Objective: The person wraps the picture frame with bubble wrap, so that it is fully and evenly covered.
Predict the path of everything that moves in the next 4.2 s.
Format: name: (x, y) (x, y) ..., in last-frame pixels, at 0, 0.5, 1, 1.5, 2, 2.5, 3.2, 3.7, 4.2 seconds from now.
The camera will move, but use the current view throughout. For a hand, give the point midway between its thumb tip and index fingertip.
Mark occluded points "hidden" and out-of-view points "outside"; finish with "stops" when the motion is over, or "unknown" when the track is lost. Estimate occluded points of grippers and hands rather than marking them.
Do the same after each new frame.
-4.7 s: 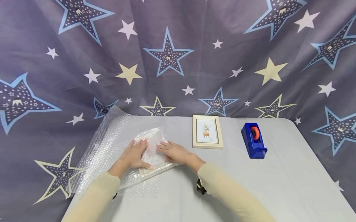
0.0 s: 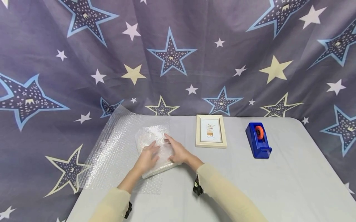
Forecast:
left hand: (155, 151) (157, 152) (155, 147) (152, 143) (151, 145) (152, 145) (154, 149) (156, 153) unknown

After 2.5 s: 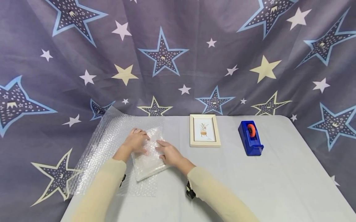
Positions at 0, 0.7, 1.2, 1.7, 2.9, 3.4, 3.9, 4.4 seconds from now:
left hand: (146, 147) (148, 150) (150, 154) unknown
right hand: (155, 152) (156, 152) (156, 151) (160, 149) (260, 143) (254, 148) stops

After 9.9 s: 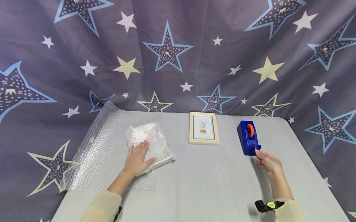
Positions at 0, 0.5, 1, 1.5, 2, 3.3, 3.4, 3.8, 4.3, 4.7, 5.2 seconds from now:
piece of clear tape: hidden hidden hidden hidden hidden (259, 151) (259, 151) (259, 147) (219, 136) (189, 135) (168, 134)
right hand: (250, 152) (250, 153) (252, 152) (252, 152) (255, 149) (258, 148) (259, 149) (255, 143) (216, 136) (188, 136) (168, 133)

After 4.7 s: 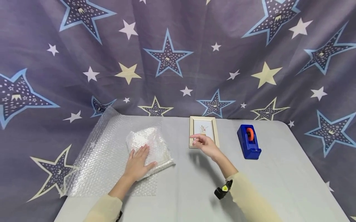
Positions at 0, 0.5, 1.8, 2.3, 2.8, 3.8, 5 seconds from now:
piece of clear tape: (189, 139) (168, 138) (144, 142) (149, 140) (156, 141) hidden hidden
right hand: (188, 140) (168, 137) (146, 143) (150, 141) (155, 140) (154, 148) (154, 145)

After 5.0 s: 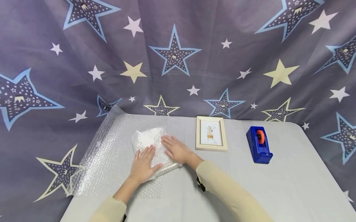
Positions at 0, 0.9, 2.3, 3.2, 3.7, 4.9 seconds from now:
right hand: (160, 145) (156, 153) (157, 150) (158, 153) (157, 151) (169, 145)

